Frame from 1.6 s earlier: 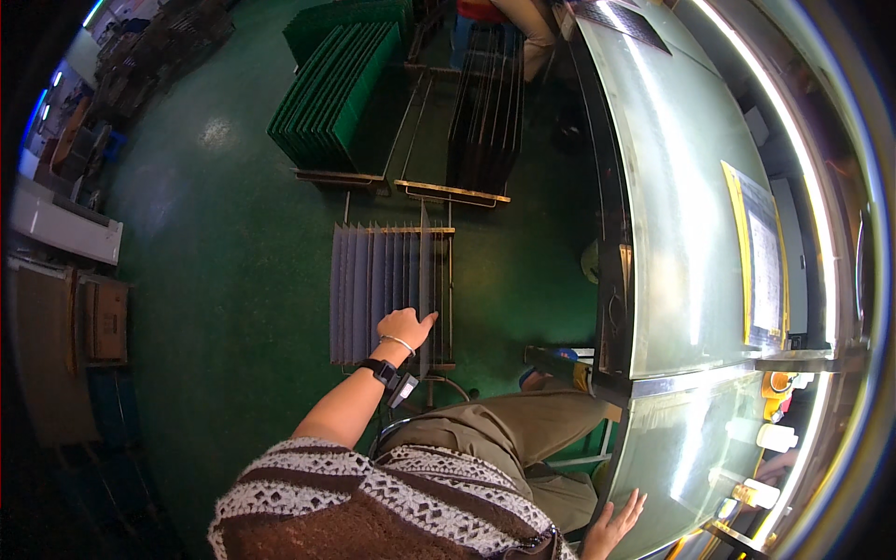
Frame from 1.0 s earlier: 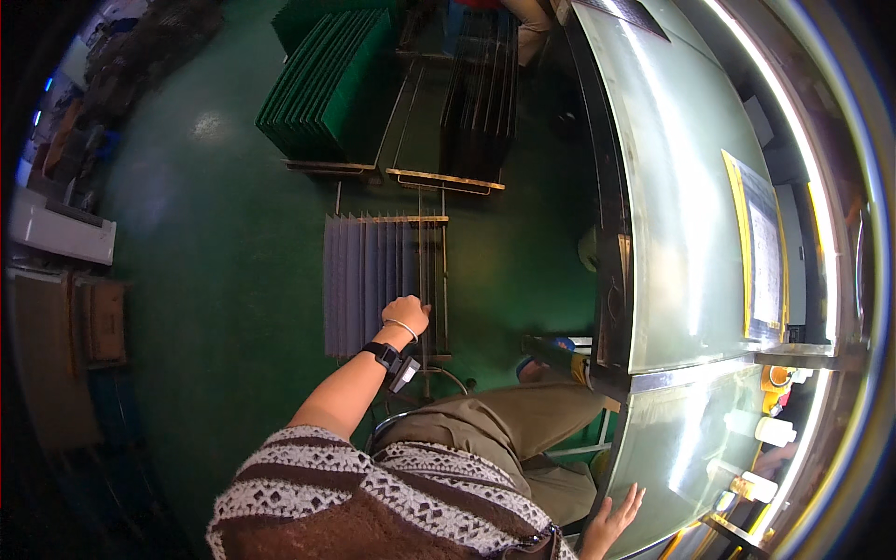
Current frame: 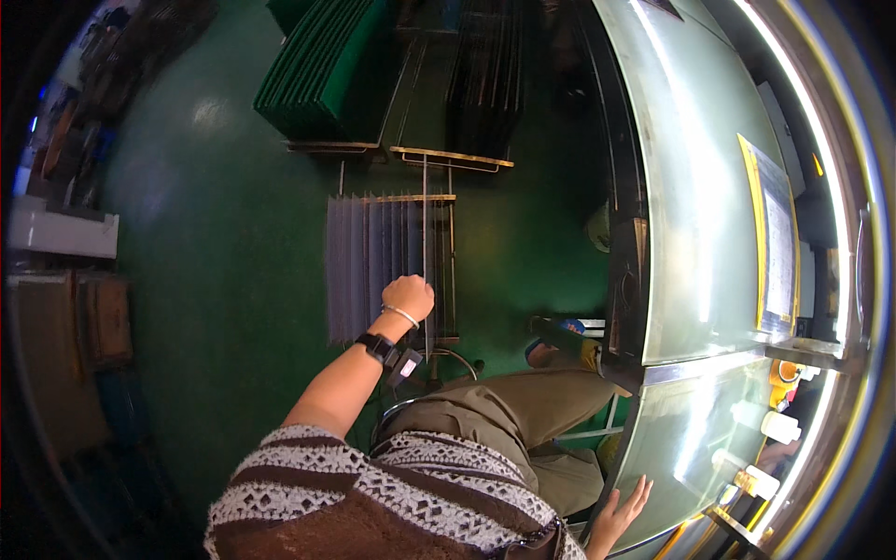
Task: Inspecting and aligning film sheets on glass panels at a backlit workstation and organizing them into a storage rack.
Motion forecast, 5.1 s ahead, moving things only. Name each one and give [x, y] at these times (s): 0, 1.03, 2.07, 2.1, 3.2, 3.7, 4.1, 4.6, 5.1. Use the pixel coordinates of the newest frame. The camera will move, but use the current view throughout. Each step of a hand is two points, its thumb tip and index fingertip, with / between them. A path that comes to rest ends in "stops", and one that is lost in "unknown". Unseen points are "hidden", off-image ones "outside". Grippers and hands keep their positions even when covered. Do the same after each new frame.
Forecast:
pale lavender copper-edged panel: hidden hidden hidden hidden [405, 264] [403, 222] [515, 129] [613, 256] [641, 342]
left hand: [426, 287]/[419, 292] [422, 295]/[417, 299] [414, 277]/[405, 281] [413, 275]/[405, 279] [409, 273]/[405, 273] [399, 192]/[387, 207] [541, 11]/[519, 67] [537, 240]/[522, 266] [589, 320]/[573, 334]
right hand: [619, 489]/[647, 474] [618, 493]/[645, 476] [619, 496]/[647, 477] [618, 493]/[647, 475] [617, 498]/[645, 480] [607, 474]/[619, 456] [573, 417]/[547, 399] [625, 425]/[635, 394] [630, 461]/[634, 438]

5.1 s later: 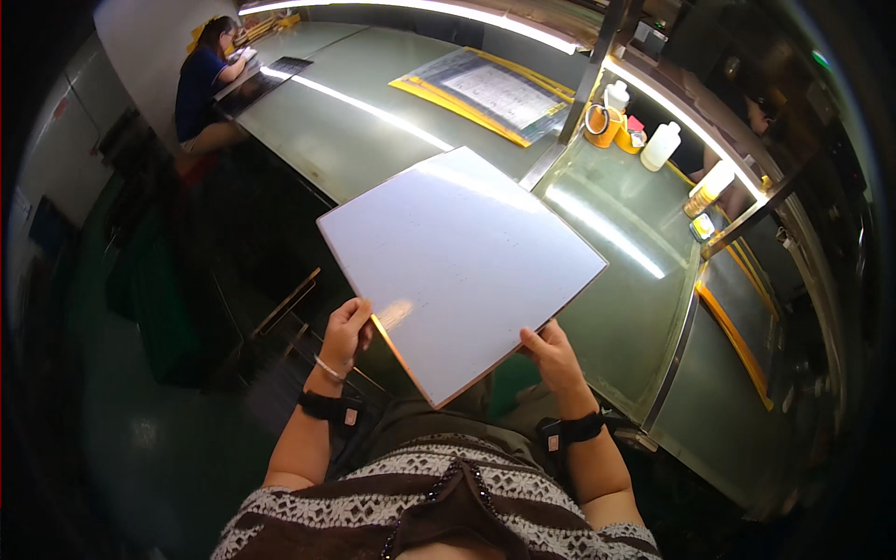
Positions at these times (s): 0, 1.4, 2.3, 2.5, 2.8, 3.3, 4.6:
pale lavender copper-edged panel: [459, 266] [476, 94] [583, 313] [574, 309] [580, 311] [567, 301] [567, 301]
pale lavender copper-edged panel: hidden hidden hidden hidden hidden [320, 388] [301, 374]
left hand: [366, 302]/[368, 319] [299, 185]/[338, 191] [541, 392]/[567, 372] [520, 391]/[542, 364] [321, 323]/[320, 321] [337, 388]/[338, 387] [291, 381]/[291, 391]
right hand: [521, 331]/[515, 316] [519, 286]/[518, 255] [675, 388]/[655, 401] [646, 393]/[636, 404] [667, 389]/[659, 388] [648, 376]/[647, 383] [573, 377]/[569, 373]

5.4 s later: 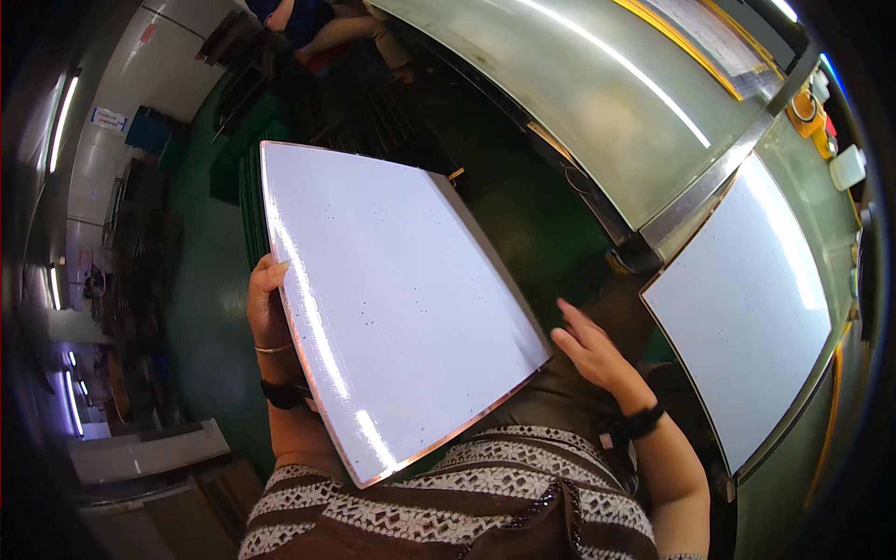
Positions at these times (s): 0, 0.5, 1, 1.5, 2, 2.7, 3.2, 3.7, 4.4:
pale lavender copper-edged panel: [392, 301] [409, 304] [416, 297] [403, 288] [359, 302] [377, 306] [410, 306] [438, 310] [440, 306]
left hand: [277, 262]/[294, 271] [283, 290]/[287, 304] [286, 293]/[303, 293] [288, 306]/[304, 319] [315, 311]/[319, 334] [346, 315]/[343, 339] [403, 310]/[404, 327] [440, 313]/[441, 326] [441, 306]/[442, 317]
right hand: [558, 333]/[560, 306] [553, 315]/[539, 311] [558, 311]/[546, 304] [553, 295]/[542, 285] [581, 339]/[573, 326] [588, 340]/[581, 329] [592, 338]/[583, 327] stops

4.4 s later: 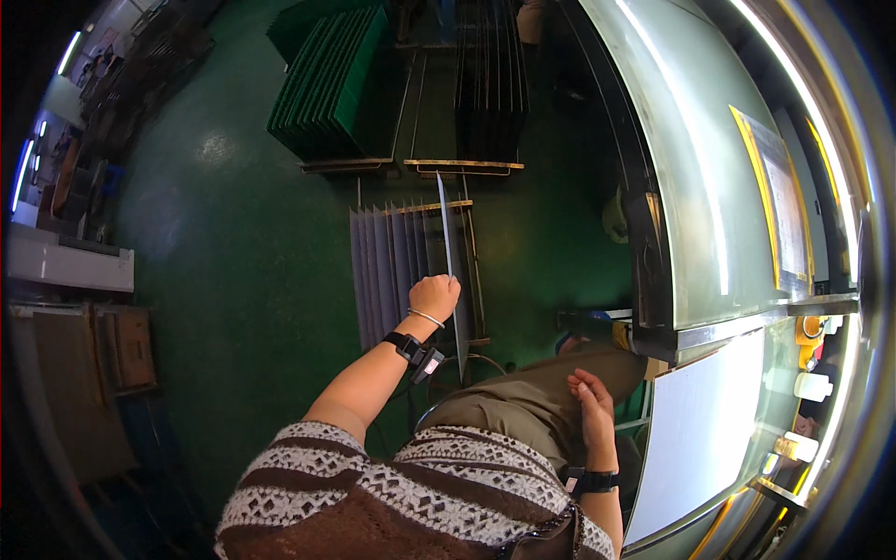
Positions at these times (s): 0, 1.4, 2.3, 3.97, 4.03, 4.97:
pale lavender copper-edged panel: [700, 427] [700, 427] [700, 427] [706, 449] [708, 450] [716, 426]
left hand: [455, 279]/[446, 288] [468, 258]/[442, 269] [408, 289]/[411, 284] [645, 344]/[632, 347] [652, 346]/[639, 349] [600, 388]/[607, 381]
right hand: [582, 386]/[577, 372] [582, 386]/[577, 372] [581, 490]/[584, 475] [607, 534]/[600, 533] [608, 534]/[600, 532] outside/[633, 558]

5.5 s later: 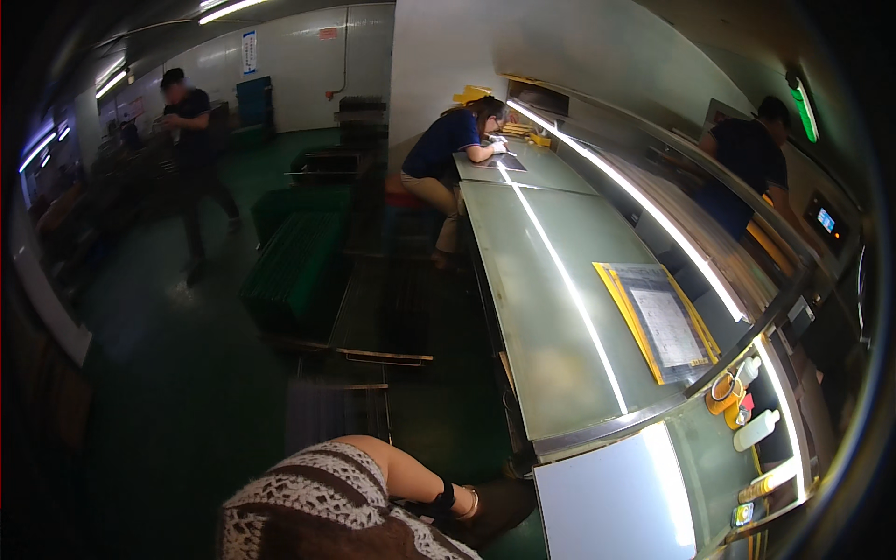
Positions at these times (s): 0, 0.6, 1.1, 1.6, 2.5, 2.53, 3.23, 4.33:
left hand: [518, 517]/[528, 511] [503, 521]/[515, 513] [512, 520]/[527, 510] [503, 522]/[513, 515] [482, 526]/[489, 519] [480, 525]/[487, 519] [463, 526]/[467, 516] [529, 511]/[556, 497]

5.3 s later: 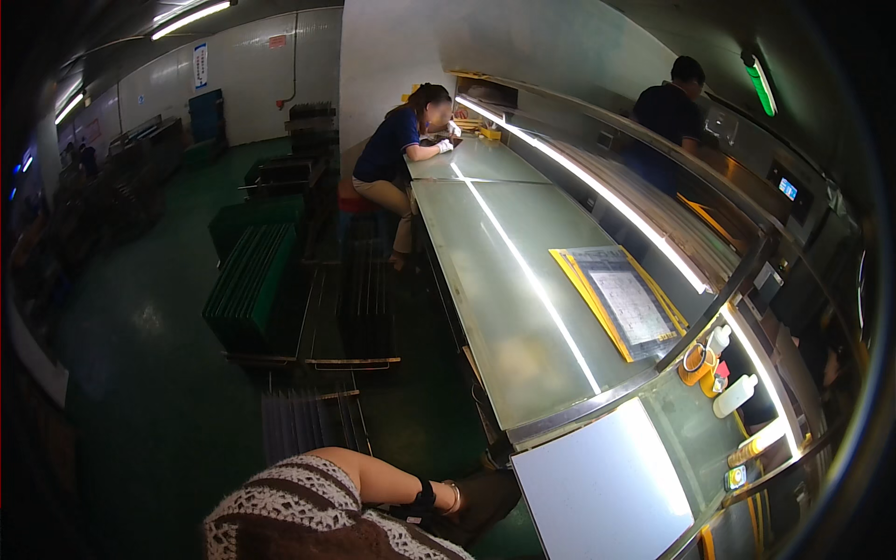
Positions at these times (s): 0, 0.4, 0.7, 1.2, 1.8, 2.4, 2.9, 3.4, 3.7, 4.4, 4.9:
white panel with printed circuit pattern: hidden hidden hidden hidden [680, 227] [680, 227] [667, 218] [588, 277] [484, 347] [482, 361] hidden
left hand: [512, 514]/[536, 492] [513, 509]/[531, 489] [497, 511]/[509, 499] [500, 507]/[515, 493] [460, 513]/[478, 499] [509, 379]/[503, 348] [509, 385]/[503, 355] [442, 270]/[493, 300] [431, 361]/[444, 360] [406, 363]/[421, 366] [385, 302]/[420, 318]
right hand: outside outside outside outside outside [727, 375]/[733, 363] [679, 265]/[683, 263] [689, 358]/[680, 336] [597, 393]/[587, 377] [400, 446]/[421, 414] [526, 323]/[525, 303]

